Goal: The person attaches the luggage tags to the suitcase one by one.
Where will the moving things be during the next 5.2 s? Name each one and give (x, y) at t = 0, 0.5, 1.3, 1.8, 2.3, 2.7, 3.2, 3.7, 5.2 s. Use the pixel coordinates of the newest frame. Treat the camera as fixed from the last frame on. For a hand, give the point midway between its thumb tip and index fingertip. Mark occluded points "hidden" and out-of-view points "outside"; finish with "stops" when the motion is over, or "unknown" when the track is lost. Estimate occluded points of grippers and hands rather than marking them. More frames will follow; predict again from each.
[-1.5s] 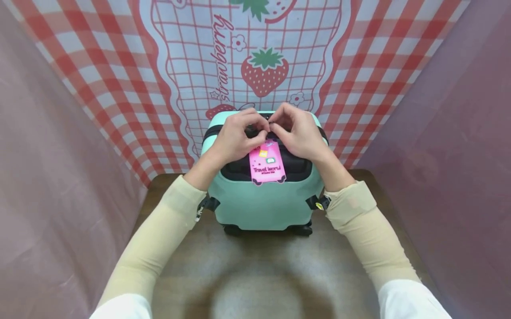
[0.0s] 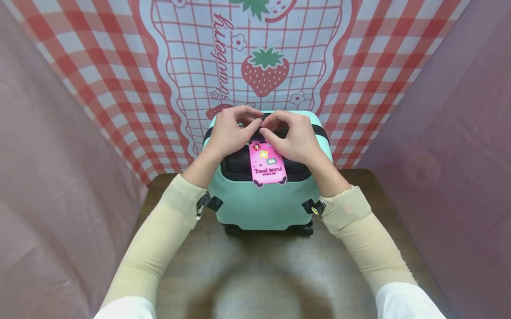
left hand: (267, 118) (268, 122) (266, 120) (267, 115) (273, 128) (277, 131) (275, 129) stops
right hand: (267, 129) (268, 135) (264, 135) (270, 130) (277, 118) (281, 121) (283, 120) (275, 123) (280, 120)

